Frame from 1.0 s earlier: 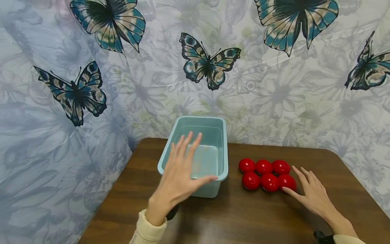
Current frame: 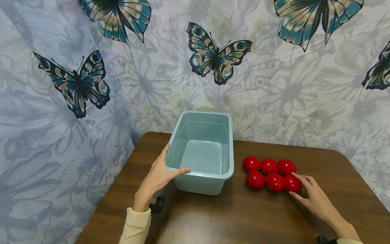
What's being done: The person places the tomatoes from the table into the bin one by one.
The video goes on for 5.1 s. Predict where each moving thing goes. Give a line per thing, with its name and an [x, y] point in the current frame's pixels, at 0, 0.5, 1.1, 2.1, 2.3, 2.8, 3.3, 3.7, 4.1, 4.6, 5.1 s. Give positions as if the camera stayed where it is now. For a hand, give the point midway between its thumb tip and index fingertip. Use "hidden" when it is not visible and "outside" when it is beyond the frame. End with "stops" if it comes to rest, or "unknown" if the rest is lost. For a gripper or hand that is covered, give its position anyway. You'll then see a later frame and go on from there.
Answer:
red tomato: [292, 183] [293, 185] [282, 146] [206, 120] [204, 122] [203, 124] [190, 176] [190, 176] [190, 176] hidden hidden
red tomato: [275, 182] [275, 182] [275, 182] [275, 182] [275, 182] [275, 182] [275, 182] [275, 182] [275, 182] [283, 189] [282, 188]
right hand: [293, 186] [292, 187] [284, 145] [212, 117] [211, 118] [211, 119] [218, 120] [245, 135] [274, 165] [280, 184] [279, 188]

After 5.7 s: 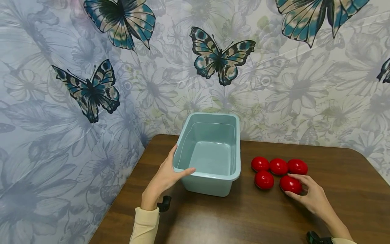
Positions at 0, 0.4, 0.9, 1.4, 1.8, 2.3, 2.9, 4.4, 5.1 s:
red tomato: [291, 185] [290, 186] [294, 180] [264, 140] [221, 123] [205, 120] [207, 123] [209, 124] [212, 164]
right hand: [288, 186] [287, 187] [293, 180] [267, 139] [229, 120] [212, 118] [213, 120] [215, 121] [241, 125]

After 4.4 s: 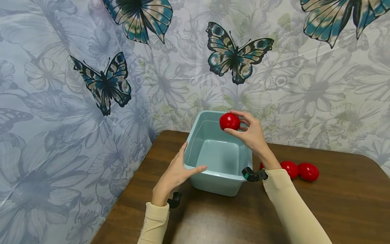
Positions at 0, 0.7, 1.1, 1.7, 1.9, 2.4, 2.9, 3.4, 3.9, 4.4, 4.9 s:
red tomato: [230, 123] [231, 164] stops
red tomato: [274, 183] [274, 183] [274, 183] [277, 182] [277, 183] [276, 183] [277, 183] [281, 177] [266, 140] [238, 121] [235, 124]
right hand: [229, 120] [256, 125] [274, 152] [273, 174] [272, 178] [272, 183] [272, 183] [276, 175] [261, 139] [231, 119] [228, 122]

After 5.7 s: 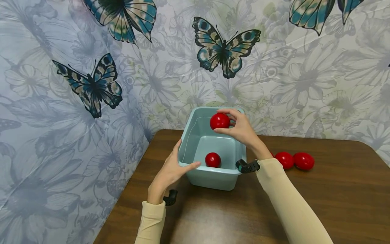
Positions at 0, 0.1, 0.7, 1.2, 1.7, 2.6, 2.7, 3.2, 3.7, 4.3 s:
red tomato: [220, 122] [220, 123] [233, 156] stops
red tomato: [303, 161] [303, 161] [303, 161] [303, 161] [303, 161] [306, 159] [306, 159] [311, 158] [302, 135] [240, 115]
right hand: [216, 121] [216, 121] [222, 118] [269, 129] [300, 149] [302, 158] [302, 159] [309, 157] [300, 132] [237, 113]

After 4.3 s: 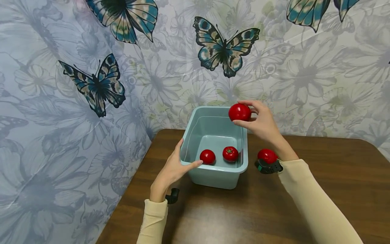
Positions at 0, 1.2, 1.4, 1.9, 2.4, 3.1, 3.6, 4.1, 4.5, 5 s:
red tomato: [239, 113] [228, 115] [228, 116] [228, 118] [225, 117] [231, 157] stops
right hand: [238, 111] [223, 114] [223, 115] [223, 116] [221, 117] [227, 116] [261, 127] [283, 149] [283, 156] [283, 156]

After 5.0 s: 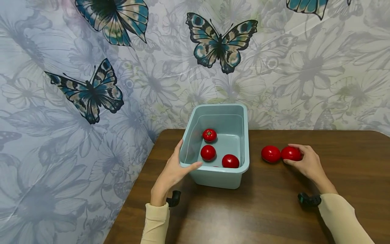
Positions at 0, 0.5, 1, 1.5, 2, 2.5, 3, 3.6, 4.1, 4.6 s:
red tomato: [291, 155] [292, 151] [270, 123] [221, 114] [216, 117] [220, 119] [225, 140] stops
right hand: [288, 154] [292, 147] [271, 118] [223, 109] [217, 114] [220, 116] [231, 115] [263, 138] [269, 150] [269, 151]

